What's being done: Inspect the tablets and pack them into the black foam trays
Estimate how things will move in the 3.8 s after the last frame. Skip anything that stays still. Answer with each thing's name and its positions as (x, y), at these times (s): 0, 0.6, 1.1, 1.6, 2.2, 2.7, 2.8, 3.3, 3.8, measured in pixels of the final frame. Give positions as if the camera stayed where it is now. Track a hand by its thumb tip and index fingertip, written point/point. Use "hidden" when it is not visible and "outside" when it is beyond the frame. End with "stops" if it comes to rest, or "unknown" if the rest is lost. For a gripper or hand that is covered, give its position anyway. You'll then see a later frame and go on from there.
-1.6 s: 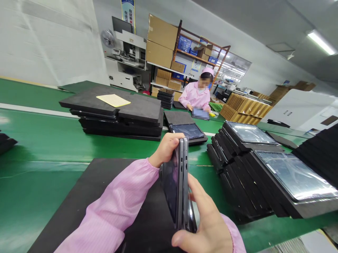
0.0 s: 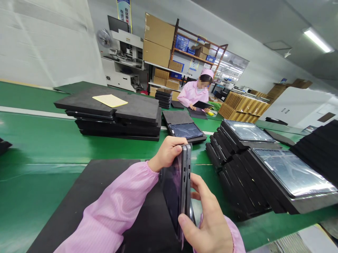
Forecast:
dark tablet in clear plastic sleeve: (176, 191) (175, 172) (179, 173) (185, 194) (159, 180) (161, 178) (161, 177) (163, 176) (166, 182)
dark tablet in clear plastic sleeve: (188, 191) (186, 170) (191, 172) (204, 188) (169, 174) (173, 172) (172, 173) (175, 171) (179, 179)
left hand: (182, 146)/(181, 155) (180, 128)/(179, 141) (184, 131)/(183, 144) (161, 143)/(168, 150) (157, 129)/(161, 131) (161, 131)/(164, 132) (161, 131)/(164, 132) (161, 131)/(164, 131) (169, 138)/(172, 134)
right hand: (183, 211)/(183, 176) (191, 178)/(178, 159) (191, 183)/(182, 161) (193, 205)/(191, 177) (166, 229)/(162, 195) (173, 226)/(168, 208) (178, 213)/(176, 214) (184, 202)/(184, 208) (183, 198)/(171, 186)

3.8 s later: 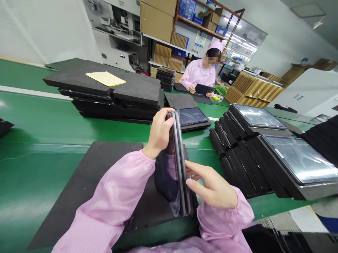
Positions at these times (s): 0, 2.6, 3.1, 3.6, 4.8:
dark tablet in clear plastic sleeve: (170, 166) (169, 165) (169, 166) (171, 179) (178, 175)
dark tablet in clear plastic sleeve: (183, 163) (181, 163) (182, 164) (185, 176) (201, 173)
right hand: (187, 182)/(174, 170) (182, 163)/(169, 148) (183, 166)/(169, 149) (182, 176)/(176, 160) (189, 164)/(187, 150)

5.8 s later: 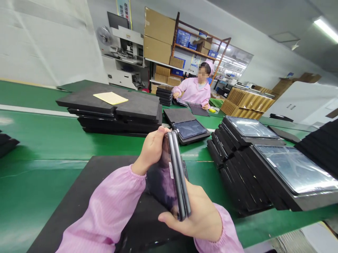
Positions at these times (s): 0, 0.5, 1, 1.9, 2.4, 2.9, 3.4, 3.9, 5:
dark tablet in clear plastic sleeve: (165, 177) (164, 179) (173, 180) (177, 193) (177, 199) (138, 181) (138, 178) (142, 180) (106, 210)
dark tablet in clear plastic sleeve: (182, 174) (181, 176) (191, 178) (198, 192) (206, 186) (151, 176) (151, 172) (155, 174) (143, 196)
left hand: (165, 125)/(171, 141) (167, 125)/(171, 141) (179, 130)/(181, 146) (187, 143)/(188, 155) (147, 150)/(154, 156) (131, 113)/(137, 129) (135, 114)/(141, 130) (137, 116)/(146, 130) (106, 193)/(127, 198)
right hand: (156, 220)/(163, 165) (155, 228)/(161, 172) (172, 235)/(185, 208) (181, 243)/(175, 191) (186, 208)/(178, 195) (144, 240)/(137, 190) (146, 233)/(141, 197) (158, 199)/(148, 203) (157, 183)/(159, 186)

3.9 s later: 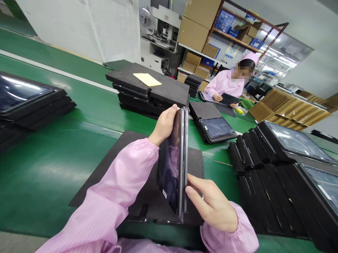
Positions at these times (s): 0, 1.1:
dark tablet in clear plastic sleeve: (172, 164) (139, 180)
dark tablet in clear plastic sleeve: (185, 163) (170, 179)
left hand: (177, 101)/(180, 117) (144, 167)/(157, 177)
right hand: (185, 187)/(174, 187) (183, 171)/(181, 173)

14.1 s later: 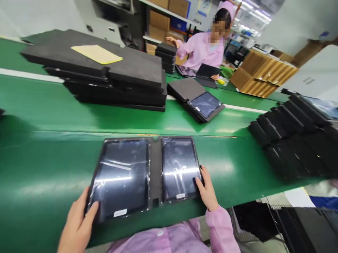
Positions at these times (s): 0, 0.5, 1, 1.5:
dark tablet in clear plastic sleeve: (180, 168) (188, 164) (187, 165) (186, 167)

